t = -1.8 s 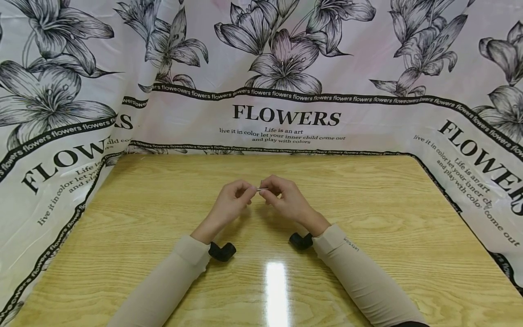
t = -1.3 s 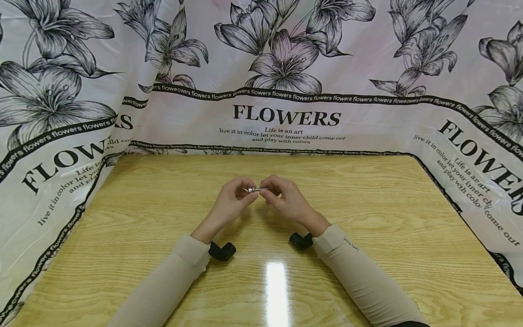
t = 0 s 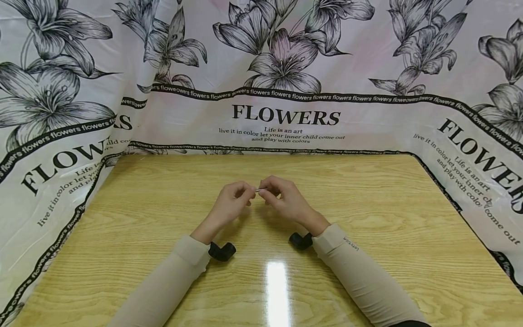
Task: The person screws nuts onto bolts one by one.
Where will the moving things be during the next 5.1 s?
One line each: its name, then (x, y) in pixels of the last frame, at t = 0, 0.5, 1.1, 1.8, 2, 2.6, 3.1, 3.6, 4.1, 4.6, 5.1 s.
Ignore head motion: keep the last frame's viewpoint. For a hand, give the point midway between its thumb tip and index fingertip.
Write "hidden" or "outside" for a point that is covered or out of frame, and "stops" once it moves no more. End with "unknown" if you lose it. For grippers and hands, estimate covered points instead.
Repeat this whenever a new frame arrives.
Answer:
right hand: (263, 192) (264, 191) (264, 191) (266, 189) (266, 189) (266, 189) (266, 190) (267, 191) (268, 191) (271, 191) (275, 194)

